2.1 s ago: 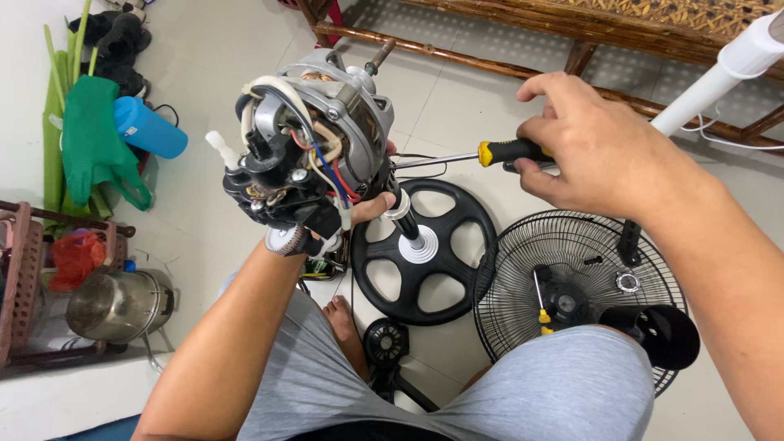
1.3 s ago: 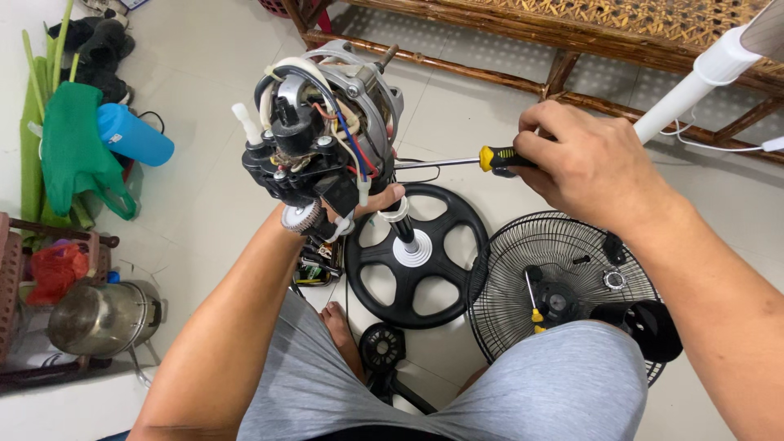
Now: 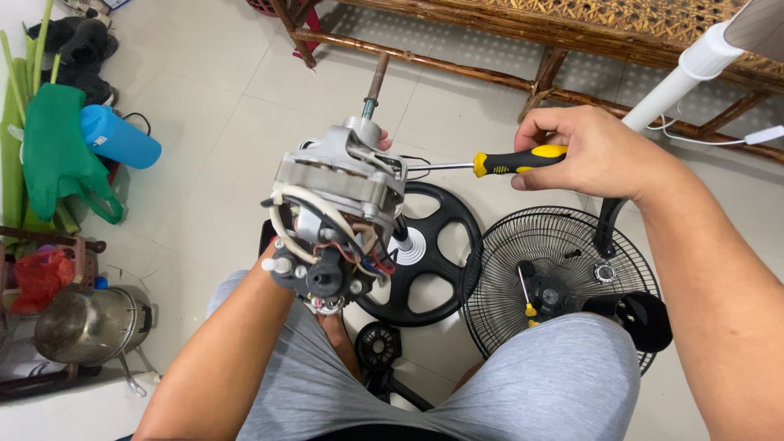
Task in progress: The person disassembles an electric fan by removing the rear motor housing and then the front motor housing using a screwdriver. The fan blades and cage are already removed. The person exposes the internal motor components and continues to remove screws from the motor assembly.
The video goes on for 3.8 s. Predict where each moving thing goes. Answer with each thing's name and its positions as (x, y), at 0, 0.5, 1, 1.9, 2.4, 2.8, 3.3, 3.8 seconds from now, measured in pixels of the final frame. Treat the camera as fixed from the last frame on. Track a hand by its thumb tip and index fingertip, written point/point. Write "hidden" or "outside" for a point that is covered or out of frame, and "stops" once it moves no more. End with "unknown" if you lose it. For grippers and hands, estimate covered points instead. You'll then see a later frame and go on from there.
yellow and black screwdriver: (486, 164) (488, 156) (488, 158) (523, 146) (534, 131) (525, 140) (535, 149) (603, 219)
exposed fan motor assembly: (337, 211) (322, 153) (315, 151) (412, 115) (421, 114) (397, 111) (387, 106) (368, 108)
white gear with metal link arm: (305, 241) (301, 249) (295, 246) (410, 207) (420, 198) (397, 195) (384, 193) (352, 194)
left hand: (358, 179)/(370, 139) (383, 194)/(378, 141) (388, 180)/(386, 144) (403, 197)/(375, 165) (413, 195)/(382, 163) (404, 200)/(375, 162) (428, 204)/(386, 171) (419, 174)/(418, 153)
right hand: (516, 189)/(526, 158) (519, 171)/(521, 136) (524, 146)/(519, 110) (577, 116)/(564, 117) (596, 119)/(600, 104) (585, 119)/(583, 124) (602, 131)/(596, 142) (676, 231)/(655, 232)

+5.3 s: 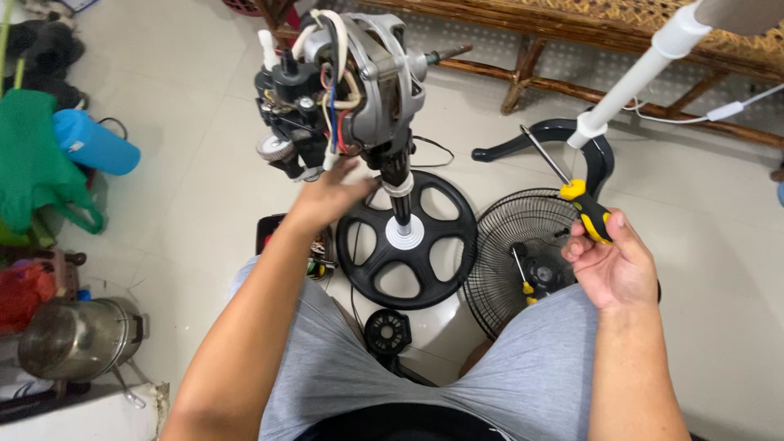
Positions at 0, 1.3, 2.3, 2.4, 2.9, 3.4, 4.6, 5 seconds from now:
yellow and black screwdriver: (576, 194) (594, 180) (552, 56) (547, 53) (530, 33) (536, 21) outside (495, 18)
exposed fan motor assembly: (349, 88) (378, 82) (420, 92) (420, 94) (410, 95) (417, 87) (396, 95) (394, 111)
white gear with metal link arm: (276, 148) (313, 140) (393, 170) (395, 174) (399, 168) (411, 157) (383, 171) (388, 185)
left hand: (371, 178)/(359, 142) (291, 153)/(298, 111) (365, 194)/(344, 136) (380, 198)/(349, 140) (393, 186)/(351, 139) (340, 160)/(322, 138) (361, 50)/(358, 53) (352, 111)/(347, 103)
right hand: (623, 215)/(602, 219) (648, 227)/(620, 230) (484, 129)/(492, 107) (489, 128)/(493, 103) (479, 121)/(482, 100) (487, 111)/(493, 94) (520, 83)/(548, 62) (451, 111)/(474, 31)

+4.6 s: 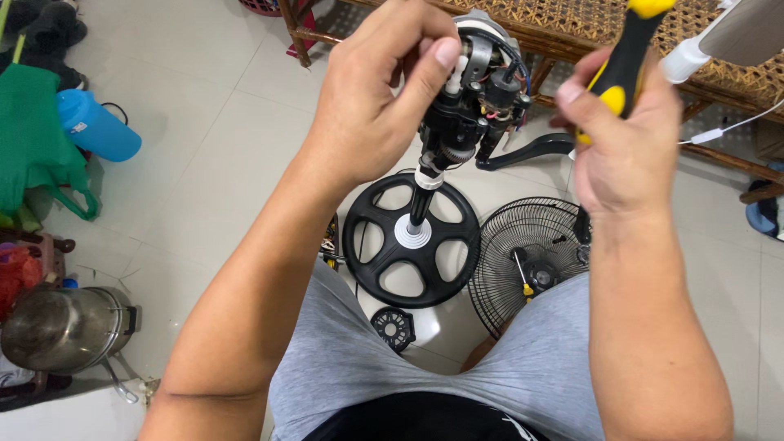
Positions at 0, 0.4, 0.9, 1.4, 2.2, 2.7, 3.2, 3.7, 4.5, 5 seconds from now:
yellow and black screwdriver: (648, 10) (574, 25) (421, 64) (431, 69) (624, 133) (569, 142) (562, 131) (547, 131) (547, 132) (545, 138)
exposed fan motor assembly: (475, 86) (466, 101) (470, 132) (475, 129) (472, 96) (471, 94) (462, 93) (464, 85) stops
left hand: (453, 42)/(445, 45) (428, 97)/(422, 91) (441, 131)/(429, 120) (450, 135)/(438, 127) (438, 178)/(425, 172) (444, 160)/(431, 166) (449, 166)/(422, 166) (450, 160)/(422, 155) (456, 160)/(429, 157) (453, 160)/(432, 154)
right hand: (563, 89)/(589, 73) (521, 103)/(550, 36) (466, 99)/(472, 84) (490, 99)/(481, 92) (548, 159)/(557, 127) (503, 157)/(516, 148) (495, 151)/(508, 147) (474, 160)/(517, 135) (472, 156)/(523, 134) (478, 159)/(524, 138)

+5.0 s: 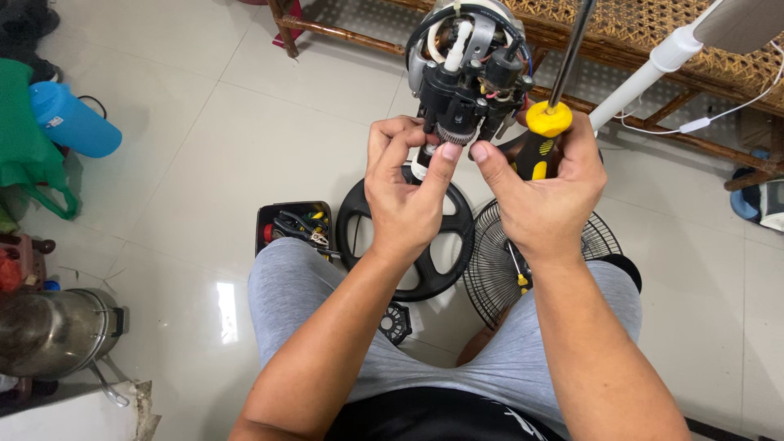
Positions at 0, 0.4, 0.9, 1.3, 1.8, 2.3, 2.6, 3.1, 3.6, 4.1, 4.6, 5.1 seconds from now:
yellow and black screwdriver: (549, 121) (550, 110) (546, 87) (528, 103) (524, 104) (543, 111) (514, 97) (548, 77) (607, 98) (482, 119) (423, 92) (608, 67)
exposed fan motor assembly: (470, 66) (474, 61) (479, 52) (468, 55) (466, 46) (458, 47) (439, 42) (426, 29) (433, 32) (452, 30) (456, 29) (448, 32)
white gear with metal link arm: (456, 135) (461, 125) (474, 110) (460, 116) (452, 107) (435, 109) (398, 92) hidden hidden hidden hidden hidden
left hand: (455, 145)/(433, 139) (451, 131)/(449, 132) (463, 121)/(451, 118) (462, 135)/(439, 124) (453, 127)/(436, 121) (438, 126)/(430, 118) (405, 106)/(396, 101) (364, 71)/(356, 65) (367, 49)/(372, 43) (402, 61)/(412, 45) (414, 81)/(420, 69) (396, 81)/(413, 77)
right hand: (480, 144)/(527, 122) (481, 135)/(530, 114) (485, 110)/(535, 97) (474, 120)/(525, 99) (472, 124)/(528, 95) (484, 130)/(542, 96) (461, 124)/(514, 71) (495, 107)/(538, 63) (539, 114)/(548, 109) (442, 145)/(455, 110) (410, 117)/(422, 81) (523, 92)/(533, 82)

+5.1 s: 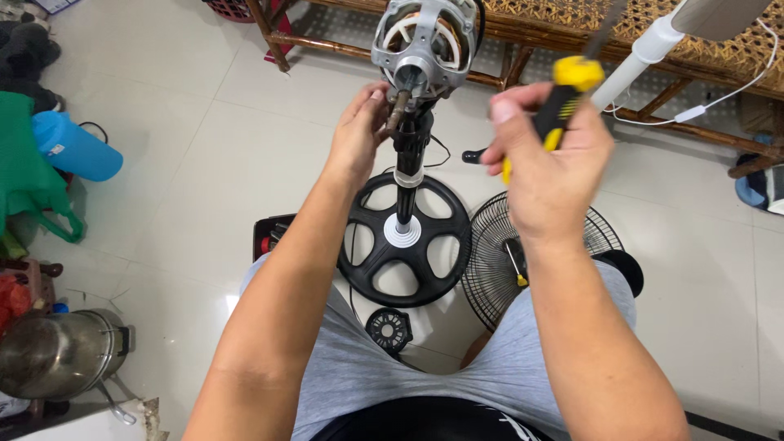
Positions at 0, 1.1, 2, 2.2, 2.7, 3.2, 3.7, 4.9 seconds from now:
yellow and black screwdriver: (576, 76) (556, 18) outside (474, 8) (504, 34) (507, 35) (511, 53) (537, 135)
exposed fan motor assembly: (426, 44) (400, 60) (431, 83) (404, 73) (394, 66) (396, 59) (397, 53) (449, 64)
white gear with metal link arm: hidden (344, 126) (412, 156) (363, 135) (335, 113) (305, 89) hidden hidden
left hand: (379, 96)/(395, 90) (366, 127)/(365, 100) (419, 170)/(395, 155) (371, 152)/(366, 142) (322, 125)/(343, 116) (306, 115)/(327, 106) (353, 59)/(363, 52) (385, 89)/(391, 58)
right hand: (494, 105)/(504, 94) (518, 57)/(519, 55) (453, 20)/(449, 33) (468, 38)/(471, 44) (484, 67)/(497, 71) (486, 65)/(496, 68) (487, 83)/(502, 79) (497, 149)/(514, 135)

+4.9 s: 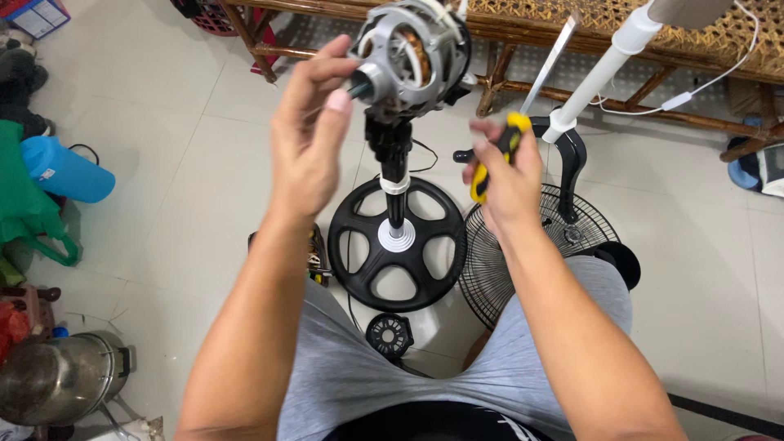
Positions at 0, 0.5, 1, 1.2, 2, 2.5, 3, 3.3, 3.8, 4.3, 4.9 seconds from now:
yellow and black screwdriver: (517, 125) (478, 68) (481, 75) (480, 88) (483, 127) (470, 115) (479, 93) (466, 60) (490, 40) (528, 8) (499, 14)
exposed fan motor assembly: (412, 59) (406, 54) (397, 57) (395, 61) (402, 71) (396, 67) (397, 64) (383, 44) (420, 50) (441, 33) (426, 34)
white gear with metal link arm: hidden (456, 73) (451, 82) (451, 92) (455, 119) (443, 110) (450, 90) (431, 73) (400, 45) (370, 18) (338, 43)
left hand: (346, 88)/(353, 57) (373, 82)/(365, 34) (339, 72)/(350, 24) (335, 75)/(355, 27) (337, 87)/(357, 39) (333, 82)/(350, 36) (342, 85)/(353, 32) (406, 121)/(367, 45) (368, 73)/(371, 41) (362, 37)/(385, 22) (337, 61)/(346, 58)
right hand: (478, 142)/(494, 127) (450, 86)/(451, 70) (450, 99)/(452, 77) (450, 111)/(454, 91) (443, 133)/(459, 117) (436, 121)/(447, 99) (445, 99)/(451, 89) (430, 74)/(438, 67) (410, 59)/(403, 53) (478, 58)/(505, 38) (477, 84)/(474, 42)

